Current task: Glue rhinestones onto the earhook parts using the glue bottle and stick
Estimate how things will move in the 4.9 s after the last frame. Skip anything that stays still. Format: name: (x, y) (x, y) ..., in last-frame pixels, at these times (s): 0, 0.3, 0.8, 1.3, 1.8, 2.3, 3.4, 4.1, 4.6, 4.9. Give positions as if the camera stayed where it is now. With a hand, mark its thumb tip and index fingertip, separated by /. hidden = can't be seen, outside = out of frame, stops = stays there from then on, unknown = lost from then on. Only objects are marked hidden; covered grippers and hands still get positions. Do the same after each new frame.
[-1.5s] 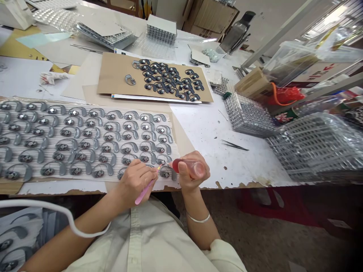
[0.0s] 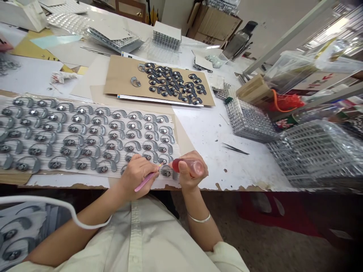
red glue bottle: (188, 166) (186, 166) (190, 165) (184, 165) (183, 164) (189, 168) (210, 161) (206, 164) (208, 153) (208, 160)
pink applicator stick: (146, 180) (146, 179) (153, 189) (153, 189) (153, 189) (143, 179) (140, 199) (146, 204) (135, 184) (160, 99)
left hand: (157, 171)/(159, 173) (157, 171)/(159, 173) (158, 178)/(161, 177) (160, 178)/(162, 178) (159, 178)/(161, 178) (152, 168)/(155, 168) (152, 185)/(154, 188) (158, 189)/(161, 191) (153, 171)/(154, 171) (164, 103)/(163, 111)
right hand: (179, 160)/(181, 161) (177, 160)/(179, 161) (188, 161)/(187, 159) (175, 160)/(179, 159) (174, 160)/(178, 159) (184, 163)/(185, 160) (228, 157)/(209, 155) (221, 158)/(205, 156) (220, 142)/(204, 146) (221, 151)/(206, 153)

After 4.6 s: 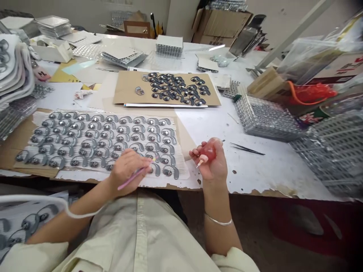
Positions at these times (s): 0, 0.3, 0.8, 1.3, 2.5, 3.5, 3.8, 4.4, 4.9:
red glue bottle: (209, 152) (211, 160) (217, 159) (216, 160) hidden (194, 163) (188, 161) stops
pink applicator stick: (133, 177) (159, 105) (172, 111) (173, 112) (157, 192) stops
white sheet of earhook parts: (102, 142) (102, 142) (110, 145) (110, 143) (105, 138) stops
left hand: (150, 166)/(150, 166) (163, 107)/(163, 115) (172, 121)/(170, 119) (170, 118)/(169, 117) (164, 187)/(169, 184) (164, 181)/(169, 179) stops
right hand: (219, 141)/(205, 145) (222, 150)/(209, 153) (226, 149)/(211, 152) (227, 149)/(212, 152) unknown

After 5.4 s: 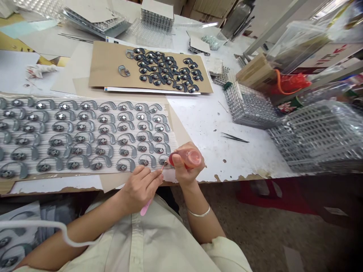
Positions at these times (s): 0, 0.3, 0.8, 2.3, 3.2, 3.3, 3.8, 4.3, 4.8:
red glue bottle: (185, 158) (187, 158) (188, 161) (191, 165) (214, 182) (211, 183) (200, 183) (197, 179) (196, 179)
right hand: (173, 154)/(176, 156) (174, 154)/(178, 157) (175, 155)/(179, 158) (180, 159)/(183, 158) (219, 189)/(212, 170) (212, 188)/(210, 173) (190, 177)/(198, 174) (188, 172)/(193, 171) (186, 172)/(192, 171)

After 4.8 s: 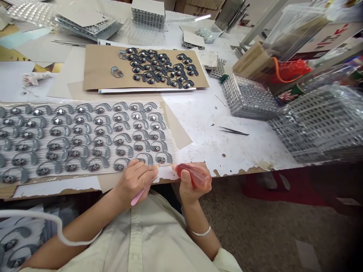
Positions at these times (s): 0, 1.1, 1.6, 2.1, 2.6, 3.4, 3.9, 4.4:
red glue bottle: (192, 175) (190, 171) (192, 172) (188, 173) (187, 174) (238, 175) (227, 167) (218, 159)
pink applicator stick: (142, 190) (142, 185) (139, 182) (139, 180) (138, 178) (48, 189) outside outside
crumpled white tissue: (36, 79) (36, 79) (36, 79) (36, 79) (36, 79) (36, 79) (16, 72) (25, 59)
left hand: (154, 175)/(160, 173) (153, 174)/(159, 173) (153, 173)/(157, 171) (153, 172)/(157, 169) (153, 171)/(157, 169) (78, 175)/(100, 172) (24, 67)/(20, 72) (25, 60)/(20, 66)
right hand: (182, 169)/(188, 167) (181, 167)/(185, 165) (182, 168)/(186, 165) (177, 170)/(183, 166) (175, 171)/(182, 166) (232, 172)/(228, 163) unknown

